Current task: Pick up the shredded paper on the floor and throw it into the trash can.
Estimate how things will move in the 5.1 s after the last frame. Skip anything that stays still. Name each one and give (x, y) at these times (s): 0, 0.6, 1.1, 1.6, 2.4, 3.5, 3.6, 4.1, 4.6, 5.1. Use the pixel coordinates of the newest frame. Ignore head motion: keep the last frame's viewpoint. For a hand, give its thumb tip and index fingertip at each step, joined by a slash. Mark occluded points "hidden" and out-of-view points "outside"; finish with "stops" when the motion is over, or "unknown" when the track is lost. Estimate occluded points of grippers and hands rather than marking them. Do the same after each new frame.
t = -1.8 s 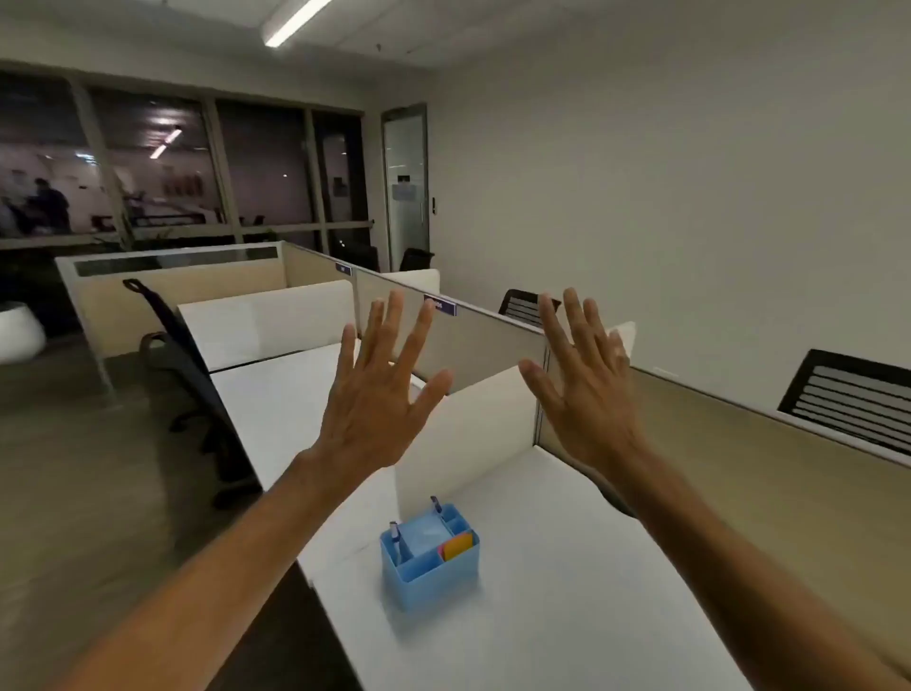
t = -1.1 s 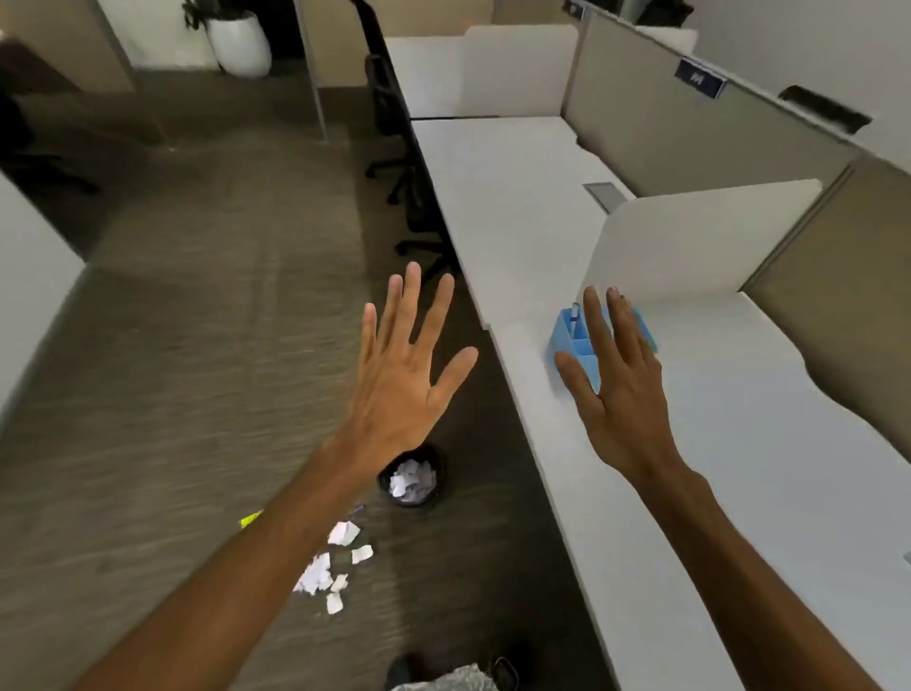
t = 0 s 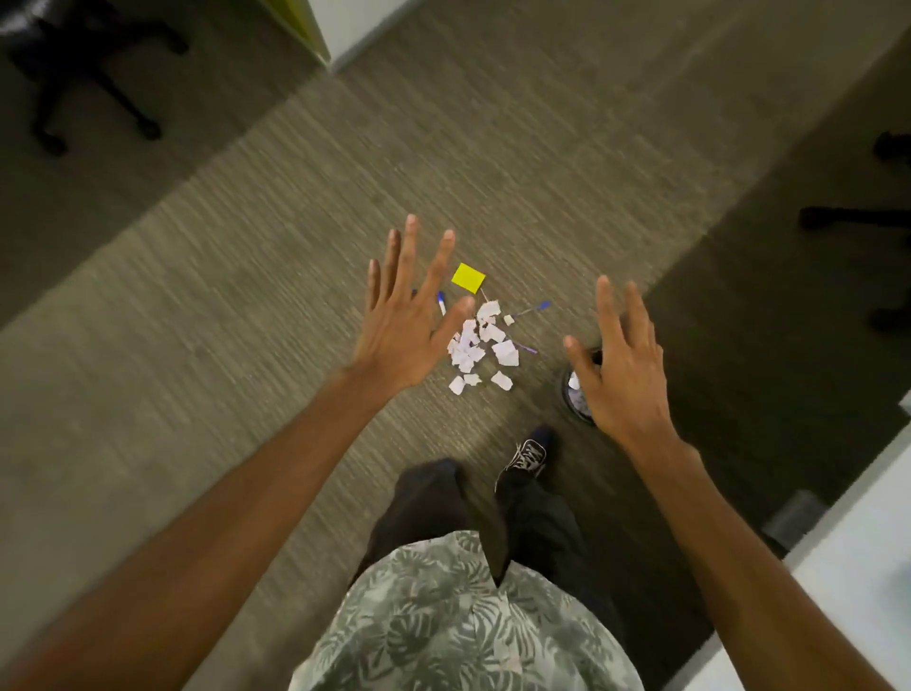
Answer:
handful of white paper scraps: (460, 349) (460, 349) (460, 349) (453, 348) (449, 340) (591, 379) (595, 382) hidden hidden hidden
handful of white paper scraps: (474, 352) (474, 352) (474, 352) (464, 349) (481, 348) (608, 394) (605, 395) hidden hidden hidden
left hand: (468, 296)/(444, 233) (455, 338)/(437, 289) (451, 357)/(451, 326) (457, 357)/(458, 334) (452, 337)/(452, 334) (594, 379)/(597, 376) (597, 380)/(601, 377) (606, 375)/(607, 360) (510, 382)/(512, 354) (461, 401)/(460, 354)
right hand: (573, 334)/(610, 276) (483, 351)/(503, 311) (459, 368)/(476, 337) (458, 362)/(462, 334) (478, 351)/(478, 346) (608, 398)/(608, 392) (610, 400)/(610, 390) (613, 393)/(619, 383) (541, 380)/(549, 366) (496, 394)/(506, 354)

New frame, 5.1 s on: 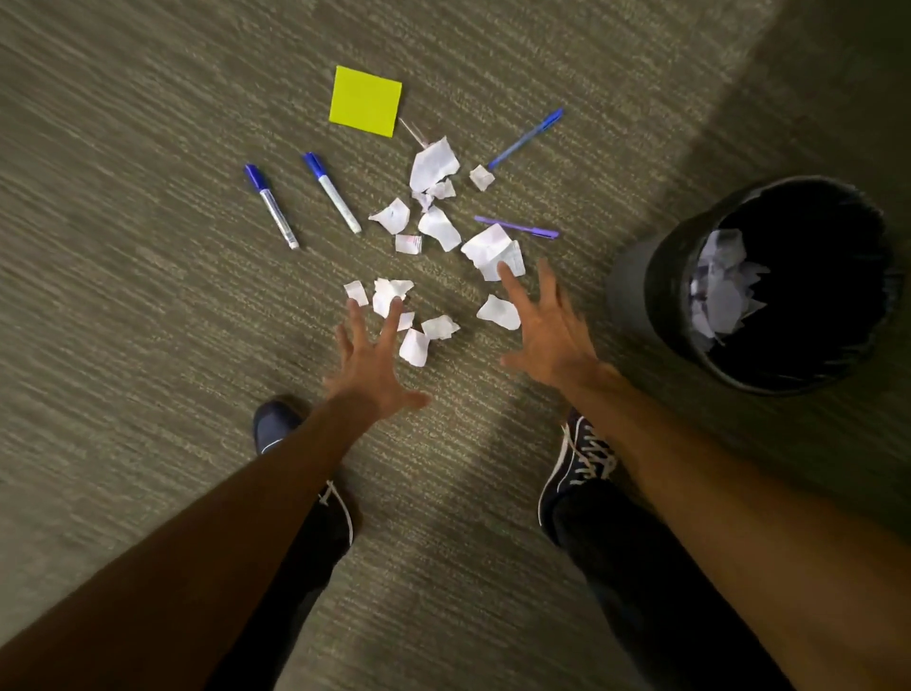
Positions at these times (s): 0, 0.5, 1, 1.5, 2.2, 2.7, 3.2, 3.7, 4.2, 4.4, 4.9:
handful of white paper scraps: (399, 313) (399, 313) (413, 322) (437, 307) (809, 284) hidden hidden hidden hidden hidden hidden
handful of white paper scraps: (494, 252) (494, 252) (489, 300) (514, 282) (848, 291) (786, 301) hidden hidden hidden hidden hidden
left hand: (430, 403)/(394, 295) (421, 357)/(403, 281) (403, 327)/(413, 306) (429, 312)/(428, 295) (756, 286)/(803, 260) (771, 313)/(791, 233) (858, 286)/(849, 194) (528, 338)/(487, 246) (401, 334)/(365, 255) (388, 317)/(364, 256) (379, 278)/(383, 252)
right hand: (501, 362)/(504, 265) (507, 320)/(471, 256) (513, 308)/(485, 294) (531, 304)/(508, 284) (867, 320)/(854, 275) (793, 323)/(809, 273) (879, 310)/(891, 251) (660, 305)/(673, 233) (461, 298)/(458, 209) (446, 269)/(426, 174) (443, 221)/(418, 184)

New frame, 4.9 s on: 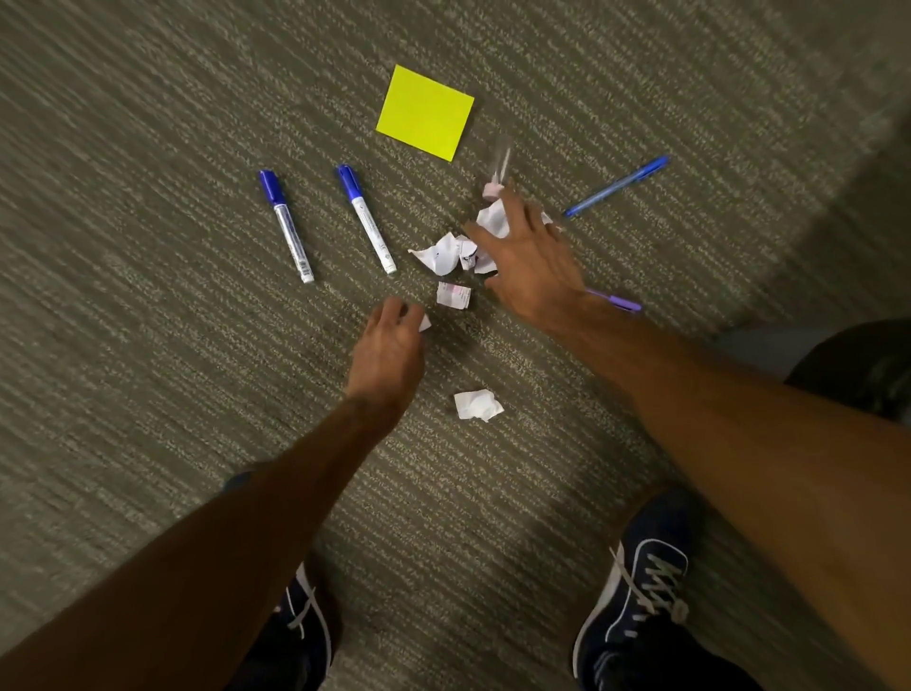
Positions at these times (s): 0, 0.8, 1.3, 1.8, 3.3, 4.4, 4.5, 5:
handful of white paper scraps: (437, 255) (452, 275) (506, 310) outside hidden hidden hidden hidden
handful of white paper scraps: (491, 232) (498, 256) (564, 300) outside hidden hidden hidden hidden
small white paper scrap: (478, 405) (478, 405) (478, 405) (478, 405) (478, 405) (500, 344) (528, 335) outside
small white paper scrap: (556, 225) (556, 225) (556, 225) (556, 225) (556, 225) (565, 264) (606, 286) outside
left hand: (413, 339)/(422, 305) (442, 290)/(456, 265) (506, 317)/(510, 301) outside (524, 474)/(524, 376) (473, 369)/(494, 331) (509, 352)/(526, 314) outside
right hand: (502, 276)/(479, 227) (506, 284)/(488, 269) (585, 351)/(561, 335) outside (665, 326)/(654, 278) (583, 275)/(563, 254) (613, 303)/(599, 263) outside

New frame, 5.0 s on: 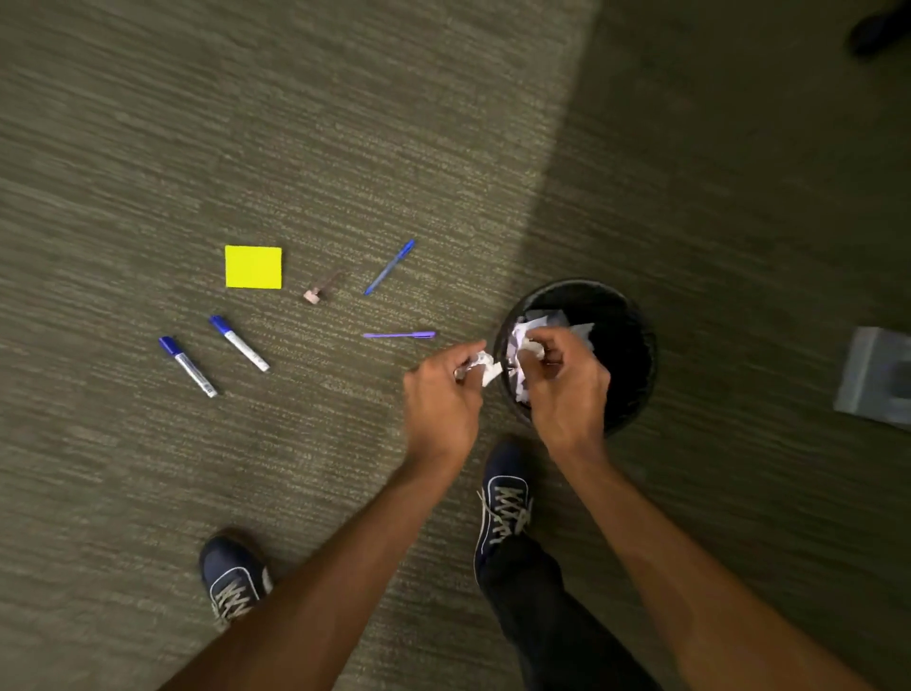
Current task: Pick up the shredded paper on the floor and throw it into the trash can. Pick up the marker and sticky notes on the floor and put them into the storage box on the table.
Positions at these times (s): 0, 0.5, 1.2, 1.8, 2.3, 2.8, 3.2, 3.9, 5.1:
blue-capped white marker: (188, 366) (188, 366) (188, 366) (188, 366) (188, 366) (188, 366) (188, 366) (174, 357) (181, 331)
blue-capped white marker: (239, 343) (239, 343) (239, 343) (239, 343) (239, 343) (239, 343) (239, 343) (194, 340) (202, 327)
small white paper scrap: (484, 368) (561, 367) hidden hidden hidden hidden hidden hidden hidden
small white paper scrap: (532, 349) (588, 363) hidden hidden hidden hidden hidden hidden hidden
left hand: (479, 363)/(479, 338) (547, 353)/(553, 350) (597, 363)/(587, 346) (427, 430)/(427, 400) (83, 440)/(40, 385) (141, 396)/(102, 376) (207, 367)/(176, 371) (189, 352)/(196, 350) (199, 325)/(195, 320)
right hand: (530, 346)/(529, 338) (591, 364)/(589, 362) (614, 377)/(608, 348) (536, 398)/(520, 373) (235, 380)/(211, 352) (207, 370)/(215, 348) (233, 363)/(244, 348) (204, 359)/(200, 345) (265, 278)/(258, 250)

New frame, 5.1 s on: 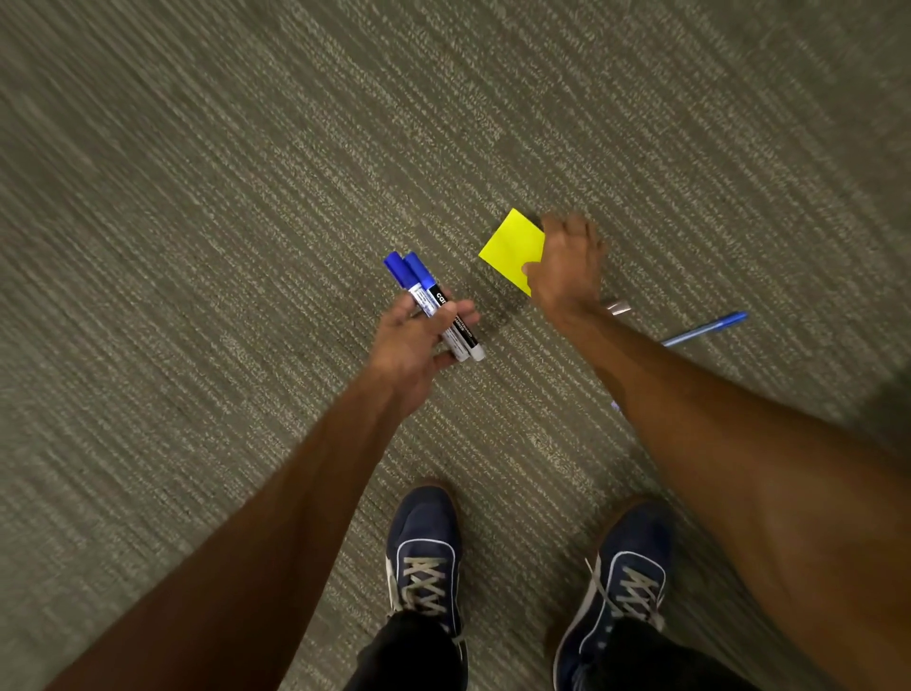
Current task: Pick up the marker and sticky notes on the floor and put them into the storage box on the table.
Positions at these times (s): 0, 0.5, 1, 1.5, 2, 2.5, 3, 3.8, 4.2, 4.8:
yellow sticky note pad: (518, 251) (539, 255) hidden hidden hidden hidden hidden hidden hidden hidden
left hand: (453, 310)/(451, 299) (472, 310)/(463, 294) unknown
right hand: (533, 272)/(544, 232) (555, 254)/(567, 261) unknown

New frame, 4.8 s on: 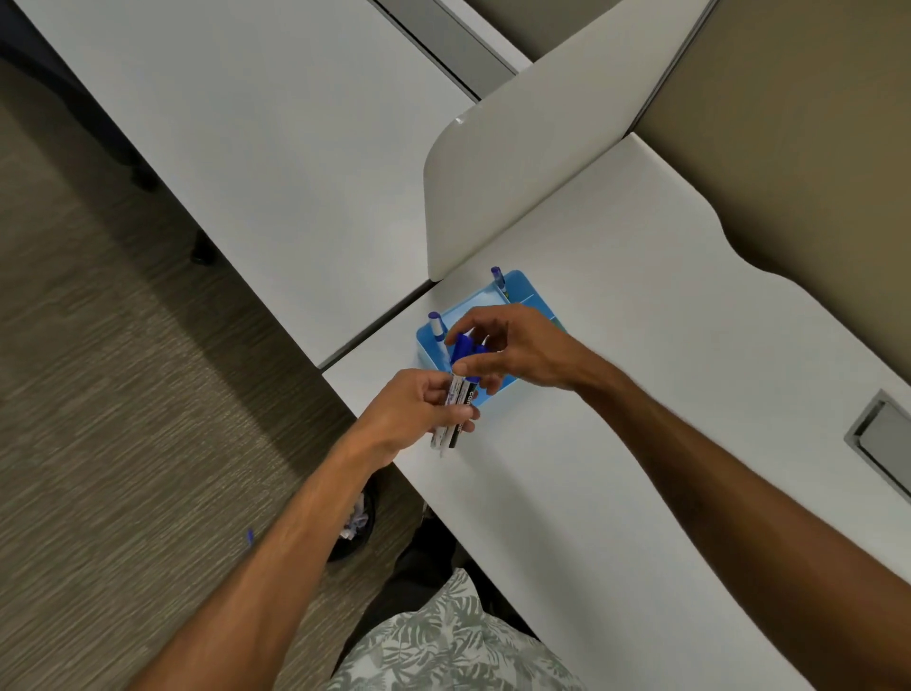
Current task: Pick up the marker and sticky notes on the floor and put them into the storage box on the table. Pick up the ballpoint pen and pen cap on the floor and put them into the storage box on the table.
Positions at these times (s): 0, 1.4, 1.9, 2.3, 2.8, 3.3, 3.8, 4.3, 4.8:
blue-capped white marker: (450, 390) (435, 330) (422, 340) (422, 340) (422, 340) (422, 340) hidden hidden hidden
blue-capped white marker: (465, 390) (445, 345) (444, 350) (444, 350) (444, 350) (444, 350) hidden hidden hidden
left hand: (472, 409)/(475, 395) (410, 391)/(398, 363) (397, 434)/(338, 396) (349, 613)/(280, 581) outside outside outside outside (231, 635)/(199, 632)
right hand: (454, 363)/(451, 343) (444, 343)/(435, 317) (454, 381)/(455, 350) (419, 554)/(412, 516) outside outside outside (206, 675)/(196, 662) (259, 601)/(274, 588)

